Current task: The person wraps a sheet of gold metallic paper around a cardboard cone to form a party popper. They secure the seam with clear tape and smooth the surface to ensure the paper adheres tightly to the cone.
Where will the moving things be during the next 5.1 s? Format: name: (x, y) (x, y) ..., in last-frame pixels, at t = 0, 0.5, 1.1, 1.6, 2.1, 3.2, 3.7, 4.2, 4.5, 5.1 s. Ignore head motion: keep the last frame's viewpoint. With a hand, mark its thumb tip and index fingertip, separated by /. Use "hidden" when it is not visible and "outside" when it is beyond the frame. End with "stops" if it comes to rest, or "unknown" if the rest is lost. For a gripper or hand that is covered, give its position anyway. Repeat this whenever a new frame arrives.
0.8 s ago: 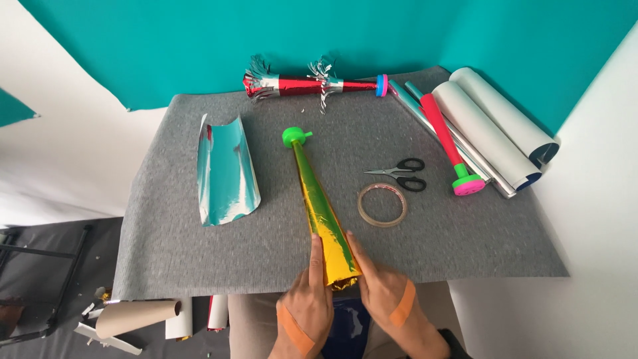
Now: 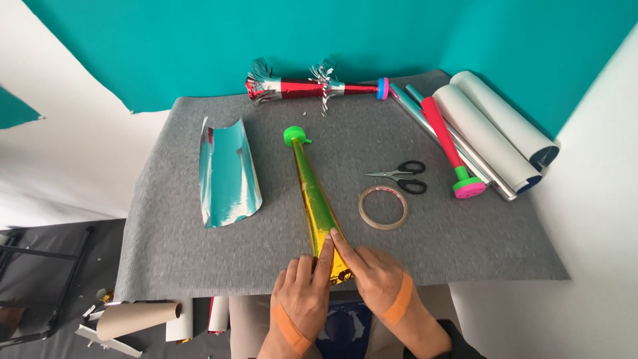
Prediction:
gold foil cone horn with green mouthpiece: (318, 209) (316, 206) (329, 202) stops
left hand: (323, 265)/(328, 239) (336, 276)/(333, 244) (327, 262)/(326, 253) (324, 264)/(320, 244) (324, 257)/(320, 244) (326, 267)/(328, 247) (334, 261)/(332, 245) (336, 260)/(333, 243) (338, 266)/(328, 240) (331, 256)/(339, 234)
right hand: (353, 254)/(335, 235) (351, 262)/(336, 238) (344, 261)/(336, 238) (348, 258)/(335, 238) (334, 259)/(331, 242) (330, 273)/(335, 246) (339, 267)/(337, 261) (346, 269)/(345, 261) (355, 261)/(352, 255) (364, 255)/(351, 232)

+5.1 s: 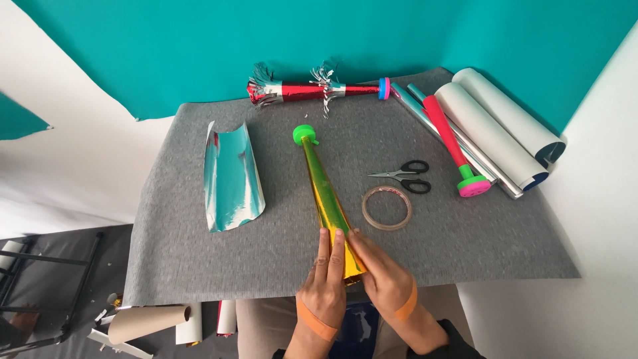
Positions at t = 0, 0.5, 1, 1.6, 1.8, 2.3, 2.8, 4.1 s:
gold foil cone horn with green mouthpiece: (328, 206) (328, 208) (326, 204) (337, 199) (340, 198) (340, 203) (333, 205) (330, 204)
left hand: (334, 259)/(341, 236) (332, 263)/(340, 241) (326, 268)/(335, 233) (341, 263)/(336, 224) (347, 262)/(331, 228) (340, 259)/(342, 228) (346, 268)/(346, 230) (343, 260)/(335, 225)
right hand: (367, 257)/(353, 234) (353, 263)/(350, 227) (343, 267)/(351, 222) (360, 261)/(356, 226) (358, 262)/(353, 236) (376, 265)/(370, 235) (365, 266)/(359, 245) (376, 259)/(363, 241)

